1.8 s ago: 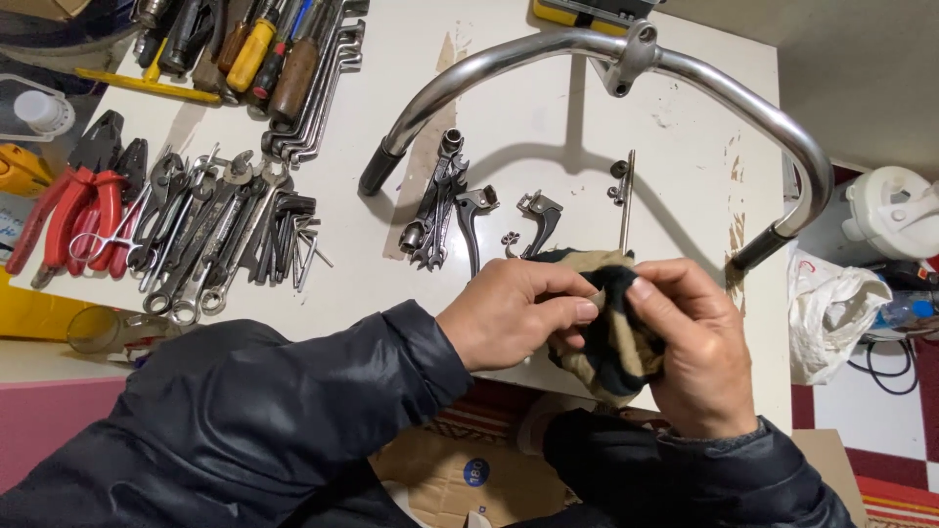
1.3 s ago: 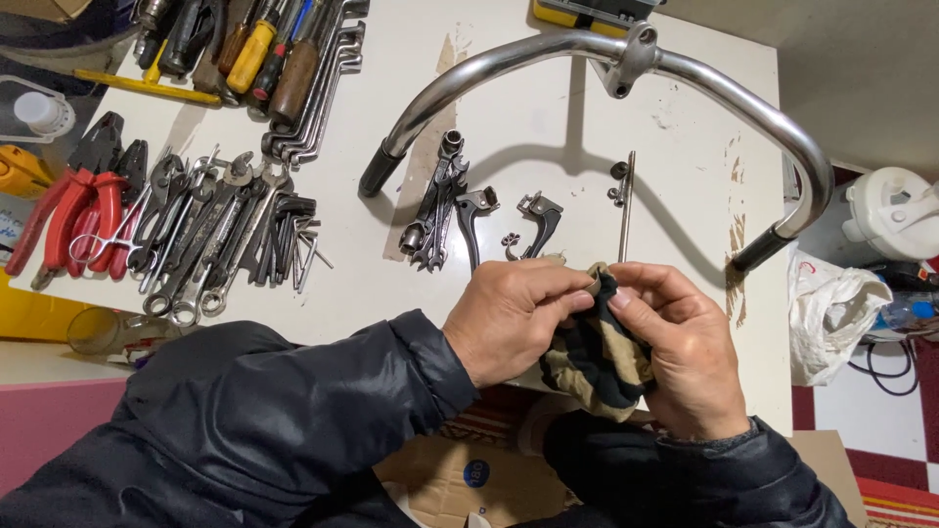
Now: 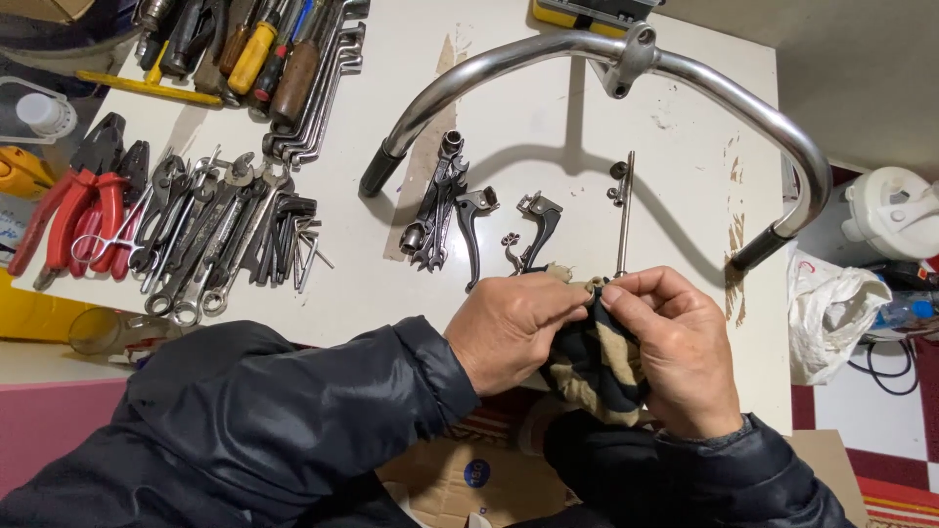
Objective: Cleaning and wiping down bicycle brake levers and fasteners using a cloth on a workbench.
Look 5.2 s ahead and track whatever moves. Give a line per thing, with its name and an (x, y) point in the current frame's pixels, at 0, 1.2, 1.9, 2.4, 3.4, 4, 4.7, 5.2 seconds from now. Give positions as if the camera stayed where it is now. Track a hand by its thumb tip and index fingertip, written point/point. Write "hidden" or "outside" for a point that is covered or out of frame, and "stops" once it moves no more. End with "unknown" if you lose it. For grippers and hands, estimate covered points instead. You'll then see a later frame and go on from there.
black and tan cloth: (596, 356) (604, 336) (597, 350) (606, 339) (587, 336) (593, 322) (586, 323) (597, 331)
small curved metal clamp: (594, 287) hidden hidden (585, 317) hidden (566, 286) (568, 293) hidden
left hand: (582, 306)/(598, 308) (580, 290)/(600, 292) (576, 304)/(584, 314) (580, 314)/(582, 327) (574, 280)/(581, 304) (565, 275)/(572, 300) (572, 273)/(581, 301) (583, 278)/(585, 309)
right hand: (607, 292)/(612, 294) (610, 299)/(610, 280) (601, 314)/(588, 294) (621, 298)/(618, 280) (592, 304)/(593, 294) (620, 291)/(610, 280) (598, 289)/(596, 279) (599, 291)/(602, 276)

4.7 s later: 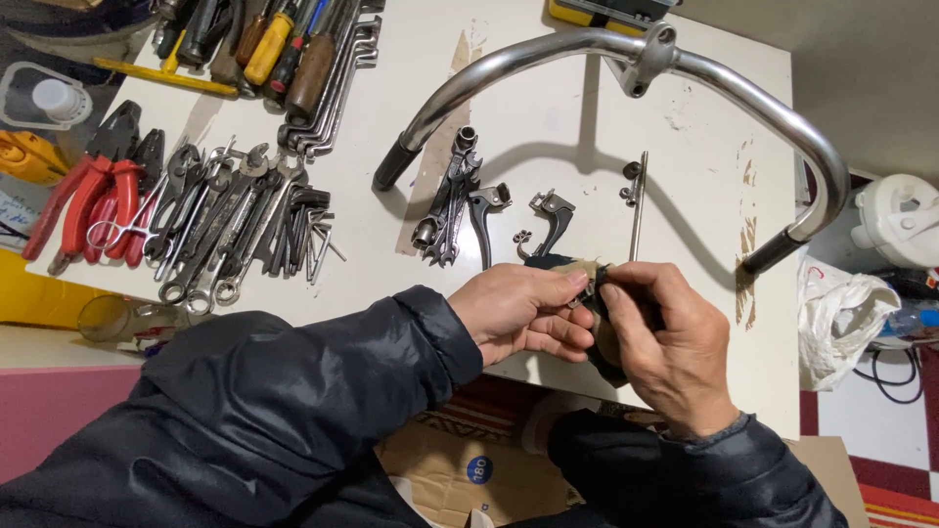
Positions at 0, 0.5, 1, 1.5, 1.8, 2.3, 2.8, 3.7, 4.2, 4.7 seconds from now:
black and tan cloth: (603, 323) (612, 331) (603, 333) (600, 341) (612, 324) (605, 328) (597, 300) (588, 324) (599, 302) (590, 282)
left hand: (589, 272)/(596, 301) (602, 277)/(601, 309) (600, 290)/(596, 313) (602, 297)/(598, 314) (589, 276)/(592, 297) (594, 294)/(601, 305) (576, 275)/(584, 280) (597, 275)/(588, 316) (583, 281)/(595, 282) (598, 291)/(605, 297)
right hand: (616, 289)/(615, 279) (616, 291)/(619, 276) (606, 294)/(607, 286) (597, 303)/(602, 288) (624, 290)/(626, 267) (603, 294)/(602, 278) (625, 288)/(622, 269) (614, 303)/(618, 273) (629, 292)/(626, 282) (623, 286)/(615, 282)

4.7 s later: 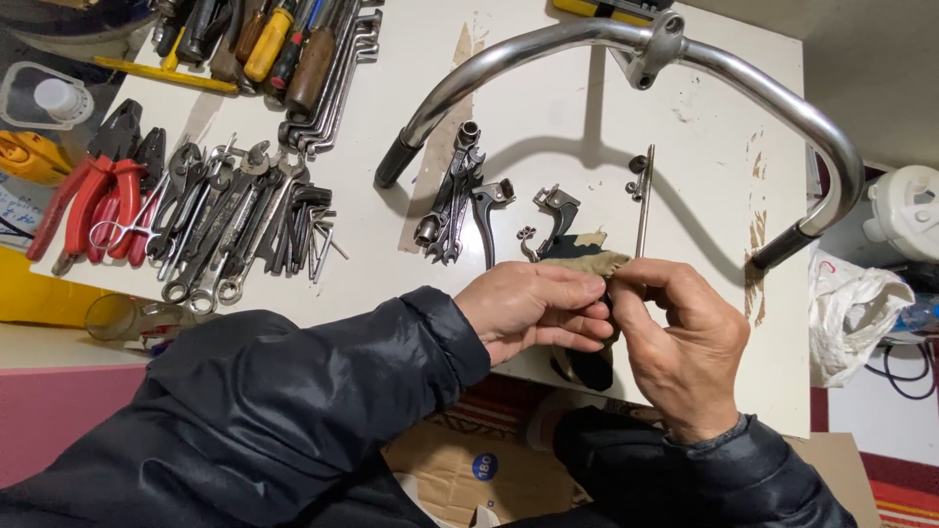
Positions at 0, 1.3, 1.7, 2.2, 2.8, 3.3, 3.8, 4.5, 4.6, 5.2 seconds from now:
black and tan cloth: (593, 279) (587, 299) (577, 277) (576, 267) (575, 270) (574, 270) (580, 272) (577, 271) (578, 270) (615, 297)
small curved metal clamp: hidden (589, 290) (596, 290) (597, 296) (601, 298) (599, 301) (611, 296) (598, 297) (596, 297) (596, 283)
left hand: (601, 287)/(609, 293) (591, 279)/(606, 269) (595, 287)/(607, 272) (596, 292)/(609, 274) (602, 297)/(612, 275) (601, 300)/(612, 280) (606, 303)/(618, 282) (594, 281)/(601, 272) stops
right hand: (627, 282)/(619, 278) (605, 287)/(607, 281) (607, 290)/(607, 288) (611, 290)/(609, 291) (611, 293)/(613, 299) (617, 288)/(617, 291) (627, 291)/(625, 299) (621, 282)/(616, 280) (613, 287)/(609, 290) (679, 266)/(677, 248)

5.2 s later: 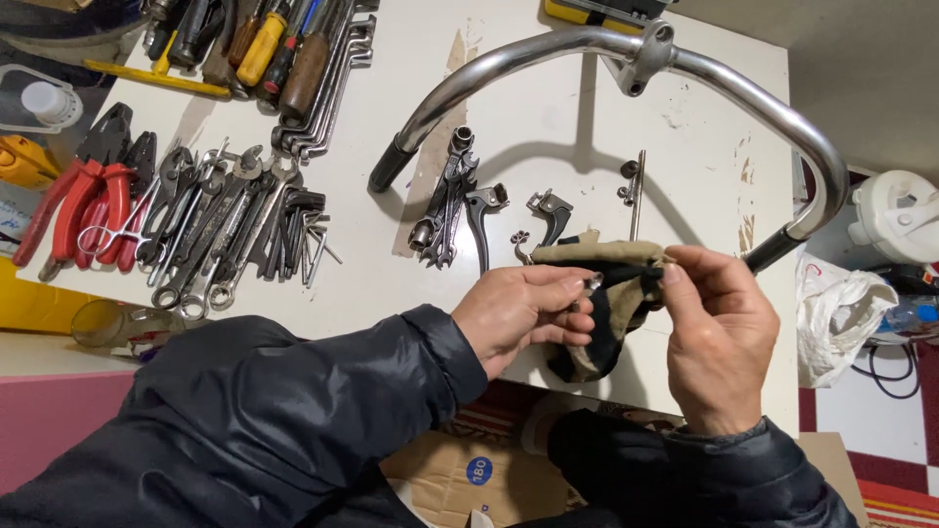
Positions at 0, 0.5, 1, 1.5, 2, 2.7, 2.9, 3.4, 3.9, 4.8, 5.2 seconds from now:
black and tan cloth: (607, 299) (607, 299) (582, 278) (571, 276) (587, 314) (585, 306) (591, 296) (599, 288) (620, 302) (716, 271) (777, 268)
small curved metal clamp: (588, 286) (589, 287) (582, 302) (588, 326) (591, 284) (609, 185) stops
left hand: (581, 280)/(589, 276) (578, 284)/(588, 287) (580, 294)/(597, 292) (596, 305)/(604, 311) (585, 290)/(584, 270) (613, 192)/(605, 185) (609, 186)/(609, 173) (606, 178)/(612, 169) (549, 204)/(551, 187) (524, 264)/(518, 254) (538, 262)/(536, 250)
right hand: (669, 269)/(667, 251) (655, 271)/(657, 259) (614, 292)/(608, 285) (614, 315)/(609, 302) (625, 298)/(618, 278) (576, 337)/(554, 307) (577, 336)/(558, 307) (594, 328)/(569, 307) (649, 311)/(634, 258) (770, 271)/(770, 228) (861, 238)/(811, 200)

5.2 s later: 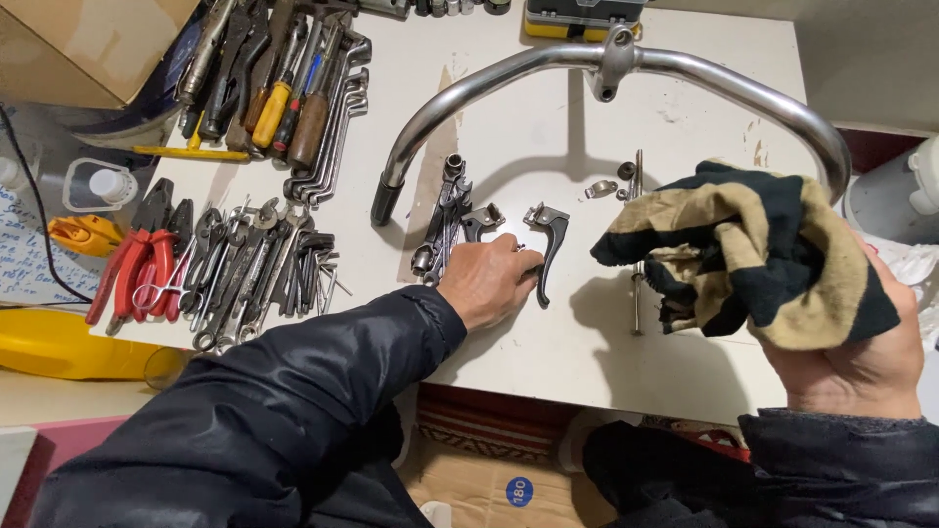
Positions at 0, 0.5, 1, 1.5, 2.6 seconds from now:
black and tan cloth: (745, 255) (807, 252) (756, 287) (564, 336) (579, 339)
long steel rod bolt: (638, 242) (638, 242) (638, 242) (638, 242) (668, 219)
left hand: (536, 273)/(534, 261) (537, 265)/(518, 263) (528, 246)/(516, 254) (560, 271)/(554, 262) (553, 285)/(556, 283)
right hand: (818, 215)/(775, 181) (791, 221)/(820, 225) (810, 273)/(792, 227) (584, 360)/(562, 309) (680, 269)/(691, 265)

